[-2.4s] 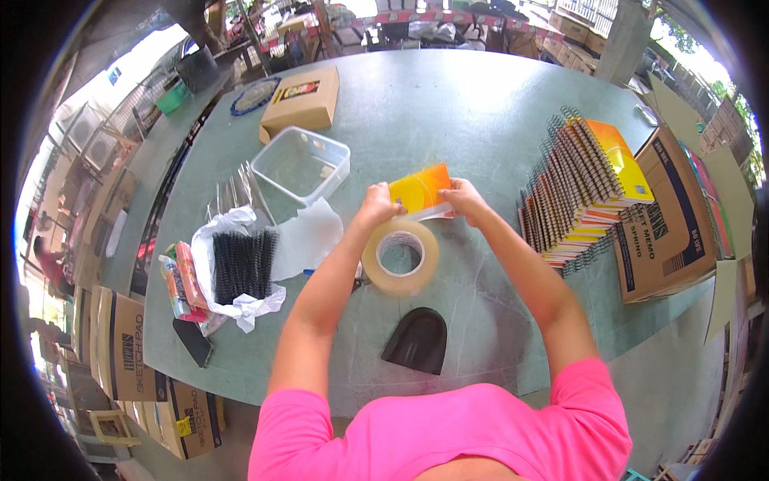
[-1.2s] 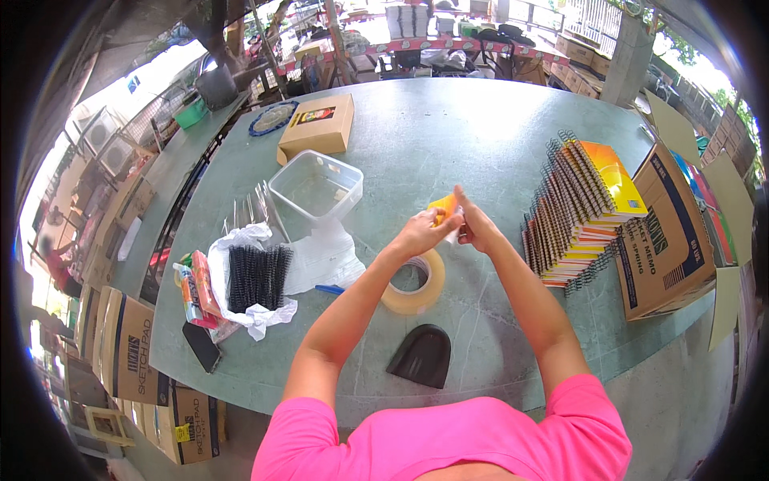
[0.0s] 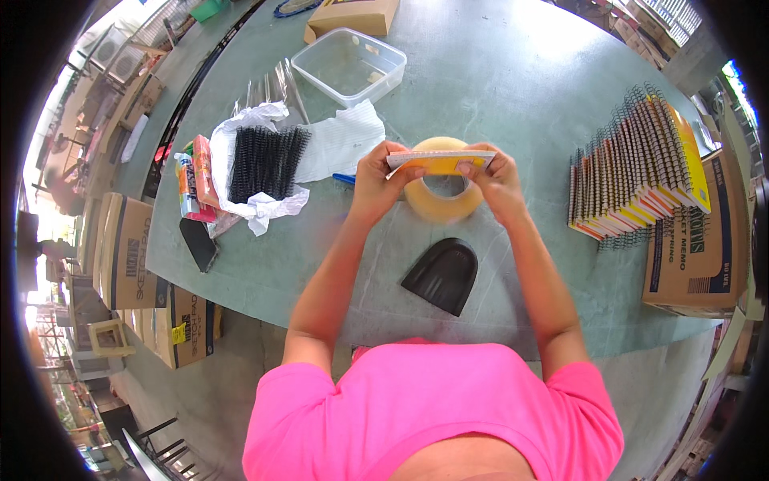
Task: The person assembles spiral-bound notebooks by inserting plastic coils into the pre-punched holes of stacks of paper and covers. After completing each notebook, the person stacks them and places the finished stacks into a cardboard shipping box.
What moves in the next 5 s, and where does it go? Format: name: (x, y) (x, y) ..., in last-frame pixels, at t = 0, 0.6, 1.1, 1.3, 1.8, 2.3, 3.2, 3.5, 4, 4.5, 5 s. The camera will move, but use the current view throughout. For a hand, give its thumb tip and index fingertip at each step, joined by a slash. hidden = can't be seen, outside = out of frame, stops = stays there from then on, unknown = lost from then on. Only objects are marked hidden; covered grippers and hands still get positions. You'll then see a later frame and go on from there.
yellow-orange notebook: (441, 161) (450, 168) (443, 169) (440, 172) (456, 164) (455, 166) (453, 174) (453, 172) (449, 170) stops
black spiral coil: hidden hidden hidden hidden (293, 148) (381, 185) (384, 175) (383, 160) (379, 156) (342, 171) (390, 165)
black rubber pad: (442, 275) (442, 275) (442, 275) (442, 275) (442, 275) (442, 275) (442, 275) (442, 275) (442, 275) (451, 284) (400, 170)
left hand: (423, 176)/(412, 150) (434, 187)/(425, 166) (437, 182)/(432, 164) (419, 185)/(422, 170) (294, 129)/(284, 132) (388, 169)/(387, 158) (396, 170)/(393, 154) (389, 160)/(385, 147) (395, 160)/(387, 149) (449, 261)/(453, 237) (398, 181)/(408, 160)
right hand: (458, 165)/(460, 146) (455, 181)/(461, 163) (451, 162)/(459, 124) (428, 167)/(419, 155) (430, 166)/(427, 163) (428, 162)/(427, 155) (426, 165)/(420, 158) (412, 157)/(418, 149) (416, 170)/(420, 157) (458, 164)/(454, 152) (459, 169)/(452, 158)

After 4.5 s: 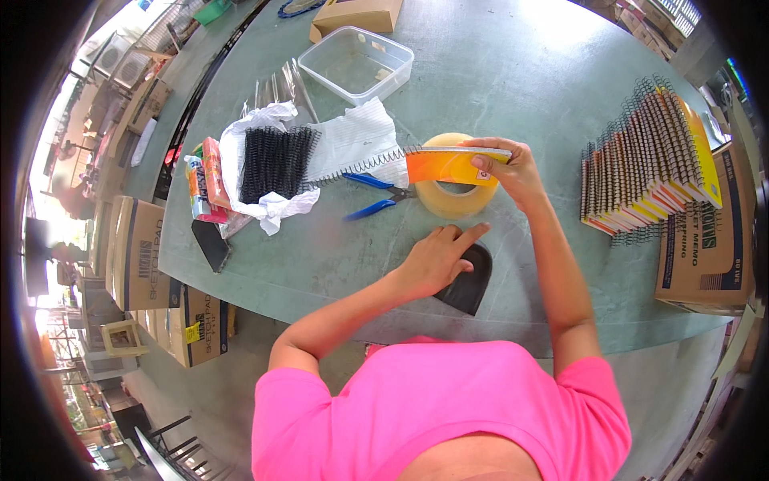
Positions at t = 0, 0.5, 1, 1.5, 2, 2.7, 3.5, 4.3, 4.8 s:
yellow-orange notebook: (457, 165) (461, 165) (465, 170) (475, 173) (465, 170) (483, 173) (480, 174) (456, 165) (471, 167)
black spiral coil: (358, 166) (406, 160) (462, 156) (479, 159) (444, 154) (459, 157) (453, 160) (451, 153) (474, 151)
black rubber pad: (466, 279) (415, 165) (437, 153) (461, 157) (461, 253) stops
left hand: (465, 256)/(469, 232) (414, 175)/(424, 155) (428, 151)/(437, 129) (453, 161)/(468, 142) (478, 205)/(482, 181) (497, 169)/(495, 153) (503, 165)/(498, 149) (512, 169)/(510, 162) (455, 164)/(455, 151)
right hand: (474, 159)/(469, 147) (475, 164)/(468, 153) (475, 167)/(470, 155) (480, 174)/(472, 158) (485, 168)/(476, 150) (508, 169)/(500, 160) (510, 167)/(498, 157) (507, 169)/(501, 167) (508, 174)/(520, 150)

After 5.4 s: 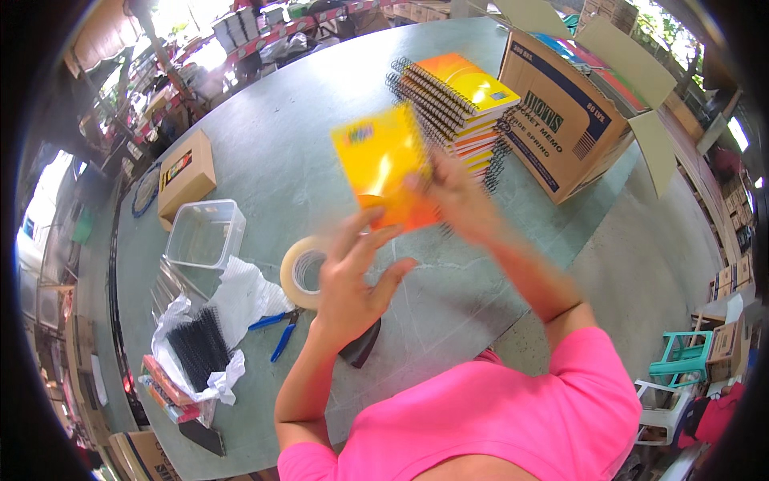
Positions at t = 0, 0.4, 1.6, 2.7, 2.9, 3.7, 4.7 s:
yellow-orange notebook: (387, 166) (479, 78) (463, 86) (429, 101) (429, 96) (468, 51) (468, 51)
black spiral coil: (419, 142) (463, 84) (436, 92) (399, 111) (399, 105) (448, 55) (448, 55)
stack of yellow spiral notebooks: (463, 114) (463, 114) (458, 143) (441, 140) (442, 133) (505, 47) (505, 47)
left hand: (396, 254)/(388, 230) (353, 251)/(352, 239) (378, 56)/(413, 76) (403, 169)/(410, 176) (405, 159)/(410, 169) (705, 150)/(701, 162) (625, 151)/(605, 136)
right hand: (407, 173)/(400, 153) (494, 67)/(487, 64) (483, 124)/(489, 100) (462, 194)/(456, 169) (463, 186)/(457, 164) (574, 268)/(551, 241) (643, 107)/(643, 126)

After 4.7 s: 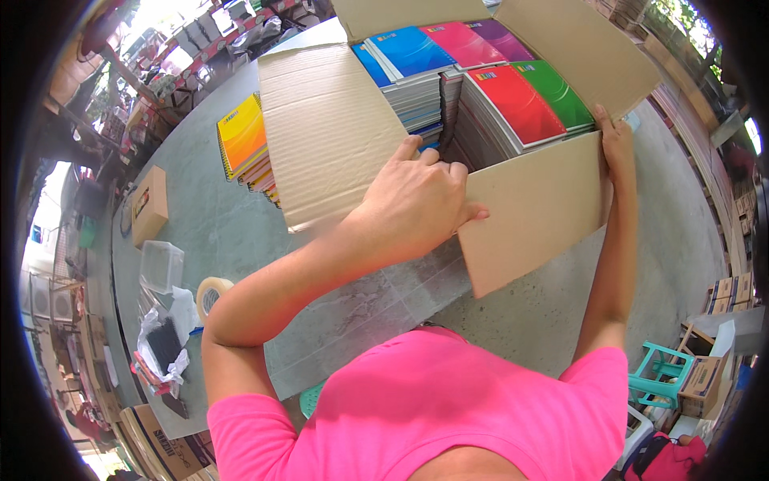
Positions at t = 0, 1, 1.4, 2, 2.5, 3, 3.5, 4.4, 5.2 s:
large open cardboard box: (463, 138) (474, 153) (486, 154) (481, 152) (476, 153) (475, 151) (480, 143) (467, 141) (504, 128)
stack of red unbound notebooks: (511, 108) (515, 123) (520, 121) (514, 121) (517, 120) (517, 116) (524, 121) (502, 61) (195, 244)
left hand: (474, 212)/(440, 190) (504, 90)/(492, 123) (511, 70)/(493, 101) (497, 61)/(473, 106) (521, 102)/(517, 125) (515, 118)/(513, 128) (523, 109)/(514, 139) (485, 53)/(495, 66) (188, 242)/(193, 241)
right hand: (595, 104)/(597, 129) (612, 150)/(602, 161) (617, 153)/(607, 163) (614, 151)/(606, 159) (609, 153)/(603, 161) (612, 155)/(600, 160) (617, 158)/(607, 159) (616, 157)/(606, 157) (627, 156)/(625, 159)

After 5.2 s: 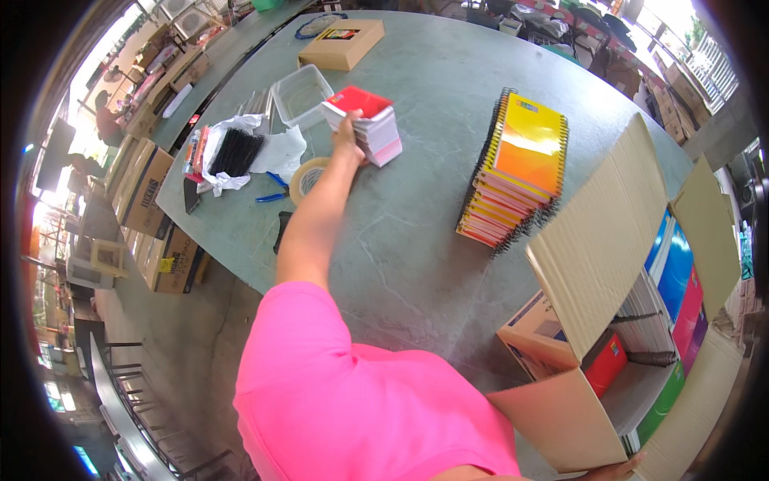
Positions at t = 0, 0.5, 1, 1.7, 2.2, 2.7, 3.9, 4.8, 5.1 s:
large open cardboard box: (625, 331) (609, 340) (620, 338) (608, 344) (607, 344) (609, 338) (612, 338) (607, 332) (617, 338)
stack of red unbound notebooks: (604, 364) (604, 364) (591, 360) (582, 360) (586, 372) (581, 363) (584, 361) (594, 363) (628, 367)
left hand: (358, 112)/(360, 114) (315, 107)/(315, 102) (599, 375)/(567, 352) (585, 386)/(570, 362) (589, 390)/(568, 347) (590, 373)/(562, 335) (602, 378)/(586, 363) (602, 380)/(583, 366) (640, 399)/(622, 380)
right hand: (642, 450)/(639, 446) (629, 456)/(626, 449) (629, 437)/(627, 424) (629, 443)/(625, 429) (630, 457)/(631, 441) (629, 454)/(628, 438) (632, 449)/(629, 435) (625, 449)/(626, 438) (633, 441)/(630, 429)

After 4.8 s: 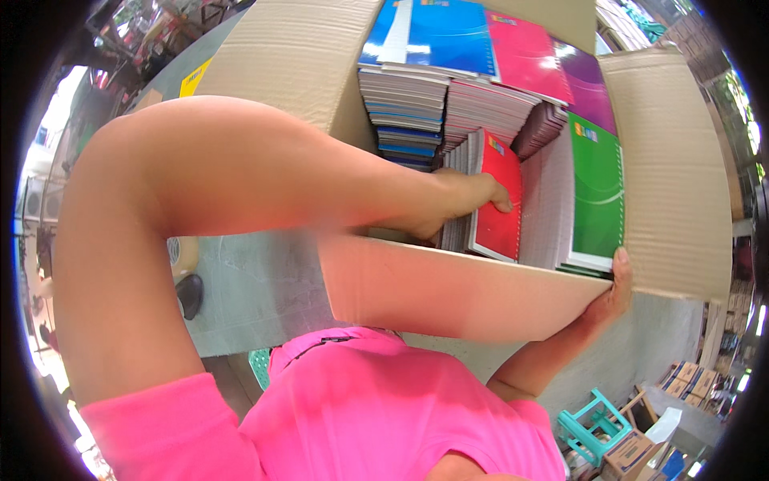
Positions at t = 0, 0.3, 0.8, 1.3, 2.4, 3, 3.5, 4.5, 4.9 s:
large open cardboard box: (481, 156) (491, 153) (559, 207) (518, 136) (522, 146) (491, 157) (478, 145) (501, 149) (495, 144)
stack of red unbound notebooks: (493, 196) (510, 171) (201, 87) (115, 167) (139, 181) stops
stack of red unbound notebooks: hidden hidden hidden hidden hidden (454, 207) (440, 196) (446, 200) (445, 201)
left hand: (502, 208)/(479, 208) (547, 198)/(515, 192) (98, 115)/(177, 60) (111, 159)/(131, 152) (125, 172)/(116, 187) (459, 204)/(432, 178) (450, 188)/(436, 202) (463, 194)/(454, 209) (463, 195)/(451, 203)
right hand: (621, 258)/(613, 243) (620, 244)/(609, 231) (633, 234)/(625, 223) (631, 225)/(625, 218) (633, 226)/(628, 222) (620, 251)/(611, 244) (600, 247)/(596, 220) (595, 251)/(582, 217) (587, 252)/(584, 214)

